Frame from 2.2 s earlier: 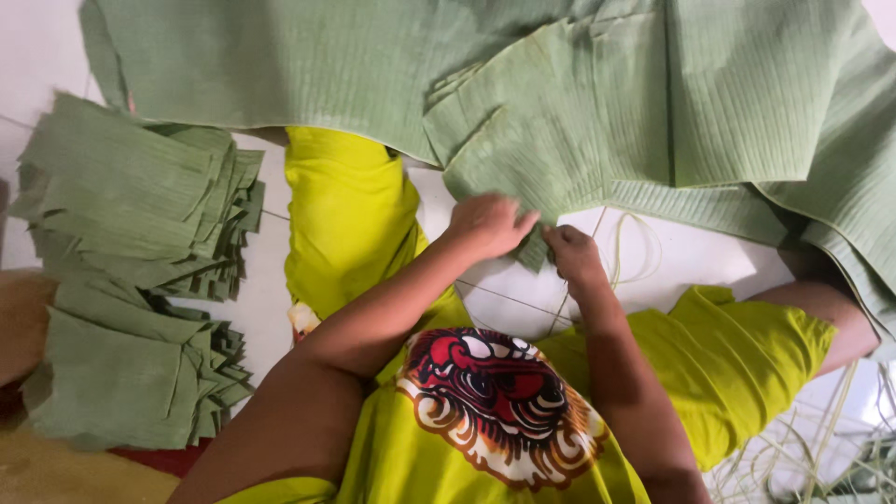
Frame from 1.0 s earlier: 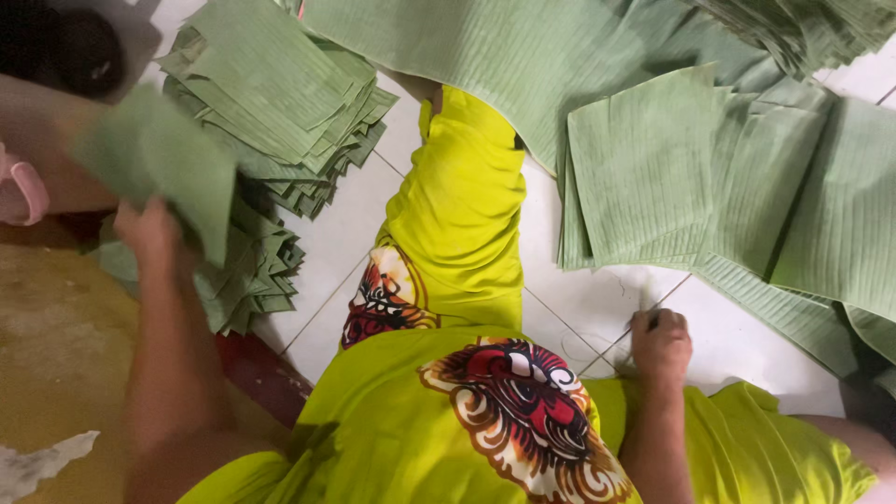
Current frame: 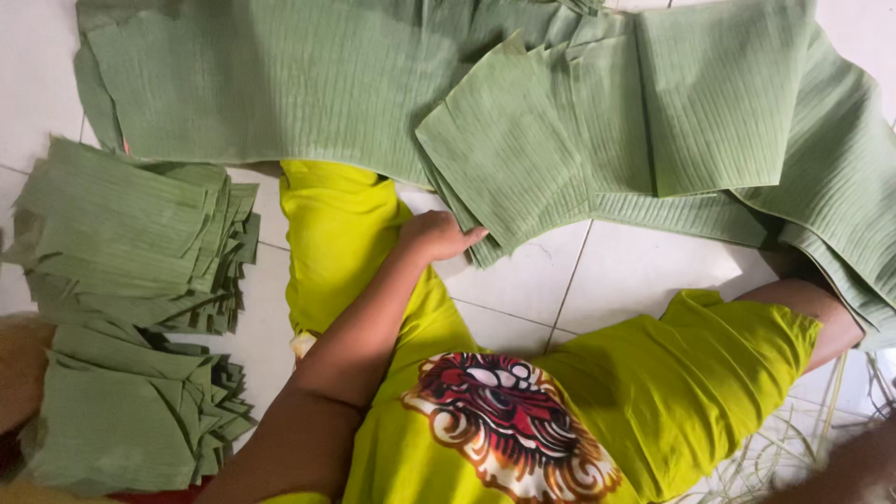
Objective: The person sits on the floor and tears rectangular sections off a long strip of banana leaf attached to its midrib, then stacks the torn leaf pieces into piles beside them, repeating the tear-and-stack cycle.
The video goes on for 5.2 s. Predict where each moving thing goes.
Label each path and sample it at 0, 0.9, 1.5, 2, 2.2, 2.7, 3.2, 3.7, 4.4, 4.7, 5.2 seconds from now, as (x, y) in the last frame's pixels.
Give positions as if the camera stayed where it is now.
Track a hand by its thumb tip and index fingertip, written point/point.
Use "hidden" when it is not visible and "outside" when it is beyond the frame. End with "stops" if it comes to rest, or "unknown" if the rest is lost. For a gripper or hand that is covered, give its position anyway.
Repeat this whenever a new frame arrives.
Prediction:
stack of banana leaf pieces: (510, 147) (569, 169) (586, 163) (505, 133) outside outside outside outside hidden hidden hidden
long banana leaf strip: (717, 98) (717, 98) (717, 98) (717, 98) (717, 98) (717, 98) (717, 98) (702, 98) (695, 147) (698, 157) (696, 136)
rounded banana leaf tip piece: hidden hidden hidden hidden hidden hidden hidden hidden (491, 134) (516, 130) (494, 119)
left hand: (486, 233)/(448, 236) (497, 213)/(492, 192) (487, 203)/(483, 193) (420, 177)/(414, 162) (307, 87)/(285, 65) outside unknown
right hand: (827, 310)/(845, 304) (588, 224)/(584, 217) (582, 227)/(587, 215) (557, 232)/(546, 229) (560, 227)/(546, 226) (559, 230)/(545, 232) (576, 225)/(564, 221) (601, 197)/(584, 204) (631, 262)/(628, 267) (650, 292)/(642, 300) (632, 272)/(628, 277)

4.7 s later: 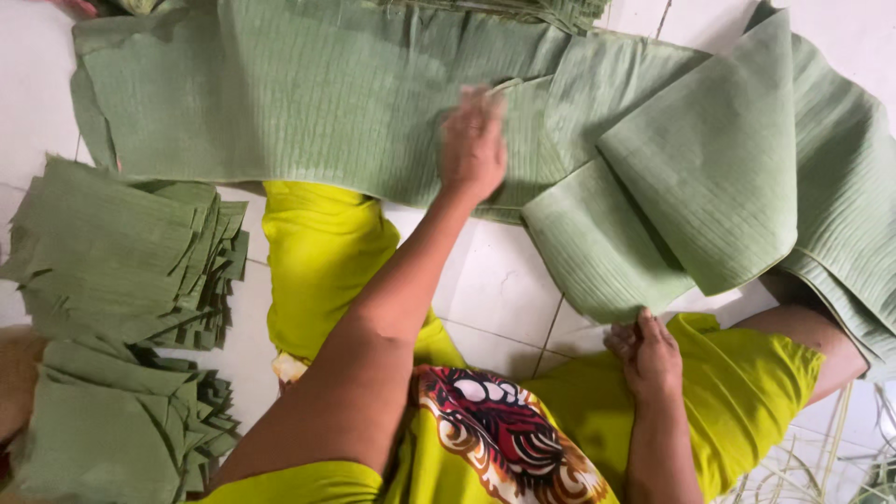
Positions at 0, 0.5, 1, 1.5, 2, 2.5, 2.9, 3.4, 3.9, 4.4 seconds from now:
long banana leaf strip: (700, 175) (697, 156) (691, 164) (678, 135) (660, 123) (706, 174) (639, 146) (608, 114) (651, 162) (583, 155)
rounded banana leaf tip piece: (511, 147) (489, 135) (98, 364) (113, 418) stops
stack of banana leaf pieces: hidden hidden hidden hidden hidden (486, 178) (480, 172) (474, 169) (469, 167) (445, 162)
left hand: (504, 142)/(498, 97) (458, 133)/(440, 121) (46, 404)/(30, 393) (351, 214)/(332, 186) (531, 206)/(549, 178) (532, 206)/(531, 169) (484, 137)/(472, 109) (533, 201)/(550, 173) (529, 202)/(530, 162) (484, 135)/(481, 104)
right hand: (649, 313)/(641, 321) (632, 291)/(627, 296) (644, 277)/(636, 280) (570, 251)/(570, 250) (614, 213)/(604, 214) (666, 303)/(658, 305) (555, 273)/(548, 280) (606, 212)/(597, 213) (648, 280)/(640, 282) (546, 264)/(539, 270)

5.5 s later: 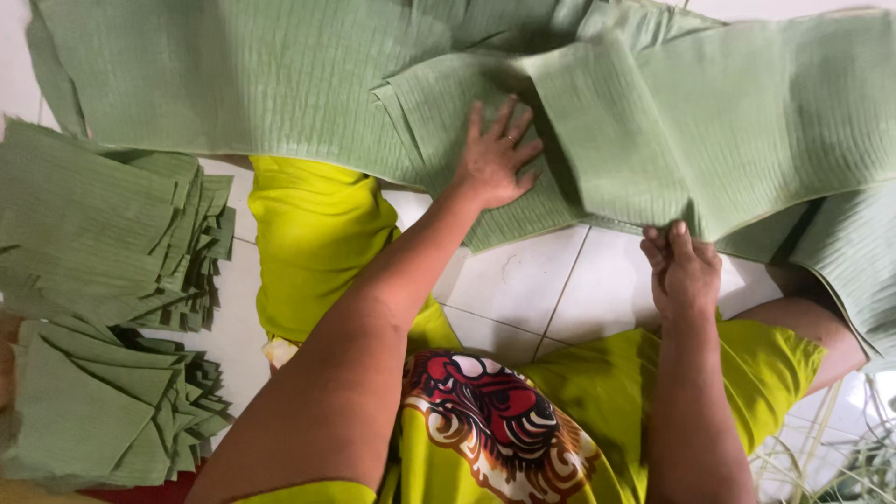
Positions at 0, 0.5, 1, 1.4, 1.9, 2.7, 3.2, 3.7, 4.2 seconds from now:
long banana leaf strip: (700, 119) (771, 185) (648, 103) (650, 106) (738, 186) (602, 114) (648, 168) (669, 200) (533, 144)
stack of banana leaf pieces: (476, 147) (479, 132) (478, 132) (476, 133) (475, 133) (417, 82) (476, 139) (477, 132) (440, 69)
left hand: (536, 174)/(538, 145) (530, 167)/(536, 127) (529, 168)/(545, 140) (531, 172)/(550, 146) (524, 179)/(531, 132) (530, 176)/(547, 148) (530, 181)/(532, 137) (515, 151)/(516, 117) (528, 178)/(544, 152)
right hand: (674, 229)/(666, 224) (712, 301)/(706, 308) (535, 221)/(525, 229) (623, 203)/(617, 202) (671, 307)/(667, 315) (605, 199)/(595, 201) (615, 254)/(609, 257) (639, 294)/(635, 301) (521, 229)/(511, 240)

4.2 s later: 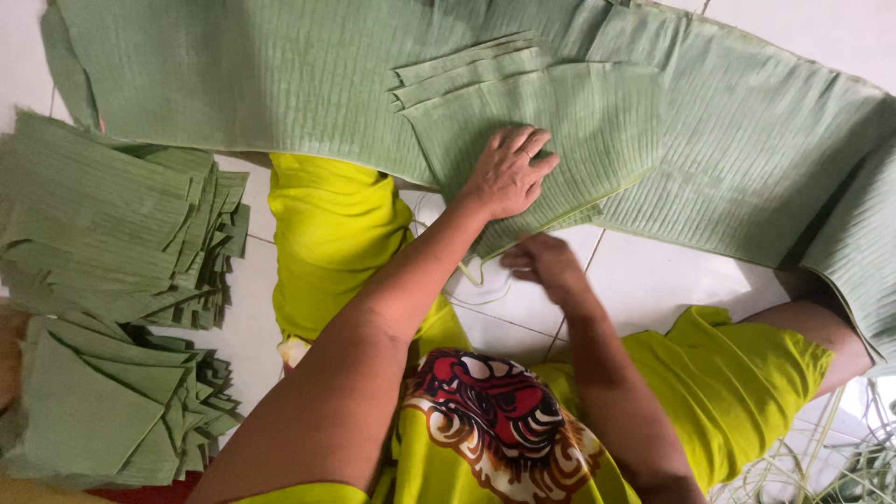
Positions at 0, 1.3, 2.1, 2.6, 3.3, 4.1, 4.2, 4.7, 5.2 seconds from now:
long banana leaf strip: (546, 147) (497, 157) (56, 218) (68, 418) stops
stack of banana leaf pieces: (455, 70) (477, 92) (498, 143) (498, 143) (509, 140) (503, 137) (497, 144) (553, 168) (594, 169)
thin leaf edge fiber: (473, 277) (473, 277) (508, 281) (485, 282) hidden hidden hidden hidden hidden
left hand: (541, 180)/(557, 155) (551, 188)/(555, 138) (37, 266)/outside (178, 272)/(129, 251) (458, 176)/(481, 162) (472, 203)/(461, 205) (474, 198)/(464, 198) (499, 191)/(499, 180) (500, 193)/(508, 178)
right hand: (531, 231)/(520, 241) (745, 346)/(732, 339) (508, 262)/(531, 258) (510, 258)/(522, 258) (841, 455)/(834, 449) (576, 107)/(597, 104) (572, 135)/(597, 140) (574, 230)/(574, 218) (576, 225)/(581, 220)

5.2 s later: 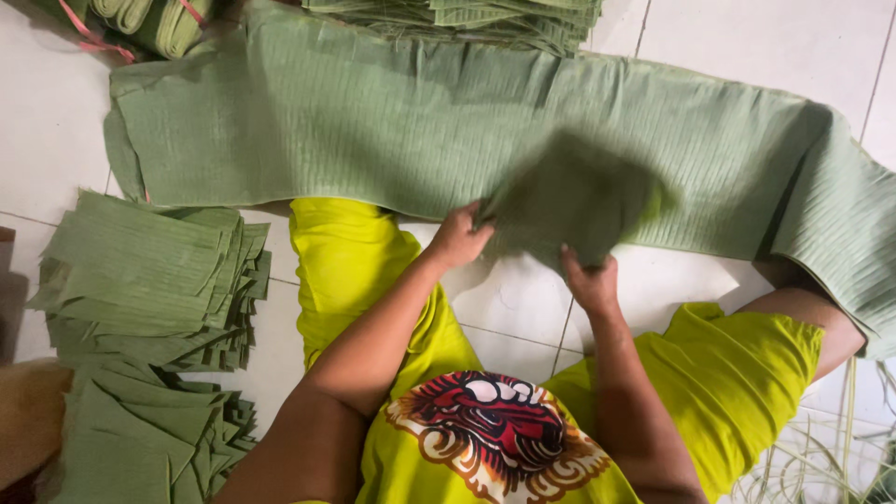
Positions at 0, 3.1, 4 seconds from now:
stack of banana leaf pieces: (574, 196) (472, 27) hidden
long banana leaf strip: (588, 112) (588, 112) (676, 132)
left hand: (492, 224)/(499, 211) (431, 142)/(432, 131) (497, 261)/(522, 219)
right hand: (566, 248)/(571, 243) (641, 258)/(633, 253) unknown

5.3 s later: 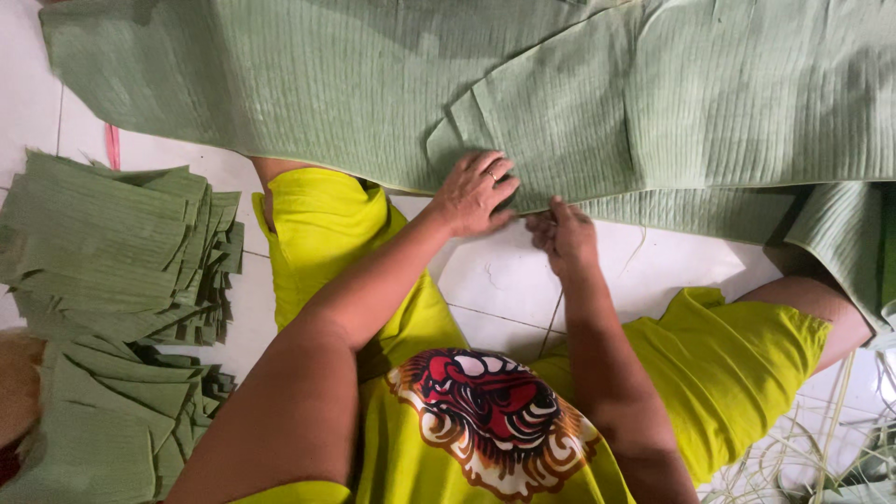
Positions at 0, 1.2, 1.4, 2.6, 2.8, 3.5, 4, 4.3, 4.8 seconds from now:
long banana leaf strip: (686, 98) (729, 102) (686, 110) (794, 175) (700, 132) (670, 118) (676, 126) (667, 125) (777, 165)
left hand: (506, 210)/(512, 182) (476, 268)/(475, 261) (503, 179)/(482, 179) (537, 194)/(553, 164) (494, 83)/(491, 55) (533, 165)/(553, 130) (540, 197)/(562, 187) (542, 206)/(563, 192) (552, 202)/(574, 155)
right hand: (566, 197)/(556, 204) (646, 207)/(636, 212) (552, 216)/(544, 227) (881, 340)/(854, 340) (545, 252)/(538, 263) (535, 341)/(525, 329) (598, 227)/(585, 230) (596, 215)/(590, 229) (738, 322)/(730, 320)

